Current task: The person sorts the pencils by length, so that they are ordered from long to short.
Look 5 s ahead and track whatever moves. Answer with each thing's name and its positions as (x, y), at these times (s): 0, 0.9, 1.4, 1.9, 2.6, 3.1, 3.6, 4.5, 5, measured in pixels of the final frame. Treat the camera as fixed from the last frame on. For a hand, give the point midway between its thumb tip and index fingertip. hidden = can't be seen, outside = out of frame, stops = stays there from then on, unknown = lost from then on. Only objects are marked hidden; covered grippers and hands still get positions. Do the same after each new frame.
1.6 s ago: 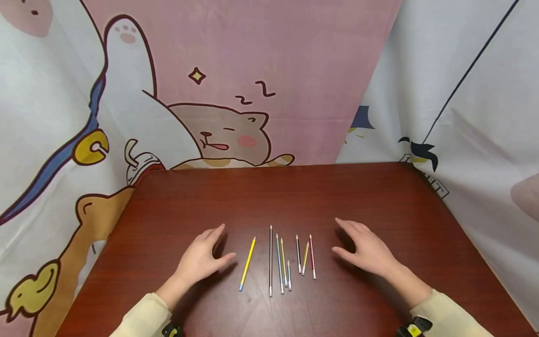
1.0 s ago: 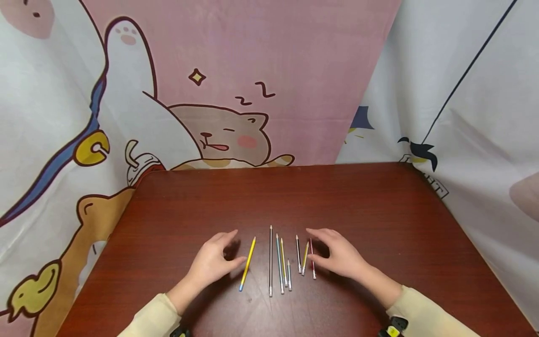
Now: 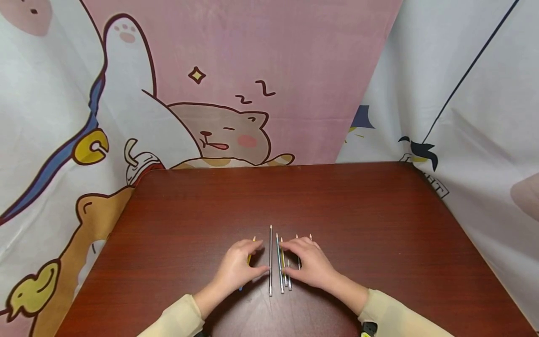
long black pencil: (270, 260) (270, 260) (271, 260) (270, 259) (264, 253) (259, 250) stops
long teal pencil: (280, 264) (280, 264) (279, 263) (277, 261) (274, 256) (274, 251) (275, 251) (276, 251) (283, 239)
right hand: (286, 257) (286, 259) (285, 260) (281, 258) (278, 254) (277, 251) (278, 250) (282, 249) (289, 240)

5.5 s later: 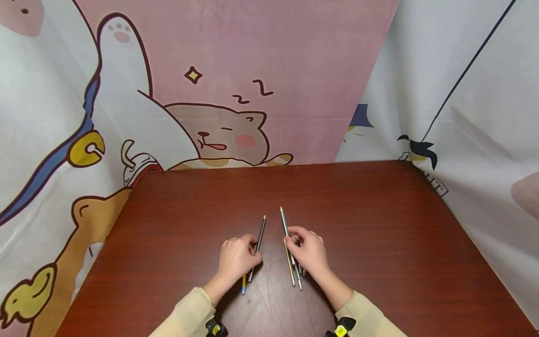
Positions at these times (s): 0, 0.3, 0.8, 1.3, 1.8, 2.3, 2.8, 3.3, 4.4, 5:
long black pencil: (258, 248) (256, 245) (245, 232) (235, 223) (230, 214) (226, 210) stops
long teal pencil: (287, 235) (287, 234) (280, 227) (272, 220) (266, 215) (260, 212) (254, 212) (248, 210) (243, 213) (241, 214)
left hand: (261, 248) (260, 245) (251, 233) (241, 223) (235, 214) (231, 211) (231, 210) (231, 210) (230, 211) (225, 213)
right hand: (293, 236) (292, 235) (285, 226) (278, 219) (271, 214) (265, 212) (259, 211) (253, 209) (248, 211) (246, 212)

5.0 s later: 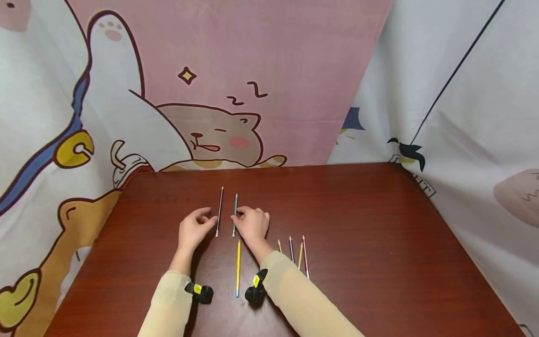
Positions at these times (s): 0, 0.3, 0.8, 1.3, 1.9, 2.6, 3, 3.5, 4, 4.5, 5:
yellow and black striped pencil: (280, 246) (280, 246) (280, 246) (280, 246) (280, 246) (280, 246) (280, 246) (280, 246) (280, 246) (280, 246) (285, 264)
left hand: (218, 215) (218, 219) (221, 223) (222, 228) (225, 234) (233, 242) (235, 248) (239, 250) (245, 258) (247, 259) (248, 261)
right hand: (240, 213) (237, 212) (235, 212) (235, 213) (241, 220) (258, 227) (277, 235) (290, 247) (287, 256) stops

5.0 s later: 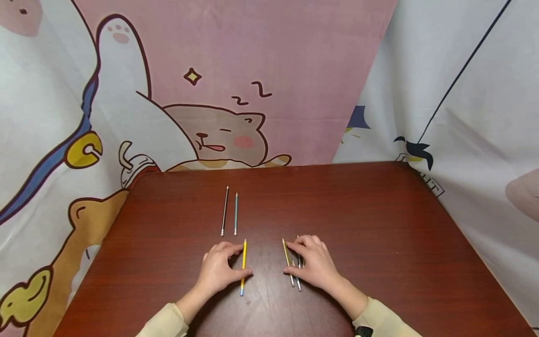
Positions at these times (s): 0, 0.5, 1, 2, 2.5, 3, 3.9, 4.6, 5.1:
yellow pencil with blue end: (243, 267) (243, 266) (242, 264) (240, 262) (240, 260) (239, 260) (241, 246) (246, 234) (245, 221)
yellow and black striped pencil: (288, 262) (287, 259) (285, 255) (287, 254) (286, 253) (283, 254) (290, 233) (285, 229) (280, 224)
left hand: (253, 261) (253, 260) (253, 258) (250, 257) (248, 258) (246, 258) (246, 245) (252, 229) (251, 217)
right hand: (291, 258) (289, 256) (287, 254) (288, 252) (289, 251) (289, 249) (296, 233) (289, 229) (285, 225)

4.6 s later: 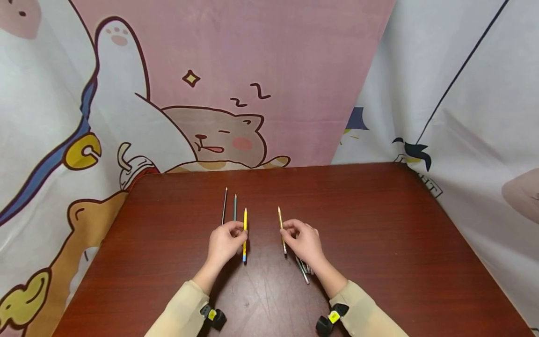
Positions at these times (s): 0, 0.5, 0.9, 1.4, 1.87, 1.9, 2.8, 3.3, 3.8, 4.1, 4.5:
yellow pencil with blue end: (245, 235) (244, 222) (243, 217) stops
yellow and black striped pencil: (282, 230) (278, 226) (276, 223) (274, 223) (273, 223) (273, 223) (260, 217) stops
left hand: (250, 230) (249, 218) (248, 212) stops
right hand: (288, 230) (284, 226) (282, 223) (280, 222) (279, 223) (279, 223) (266, 216) stops

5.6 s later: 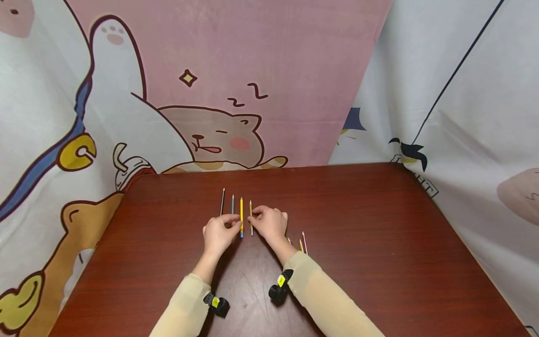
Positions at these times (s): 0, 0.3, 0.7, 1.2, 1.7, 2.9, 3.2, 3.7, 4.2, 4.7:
left hand: (245, 220) (244, 222) (247, 227) (260, 241) (279, 247) (299, 249) stops
right hand: (257, 215) (257, 216) (262, 221) (282, 223) (304, 232) (314, 245) stops

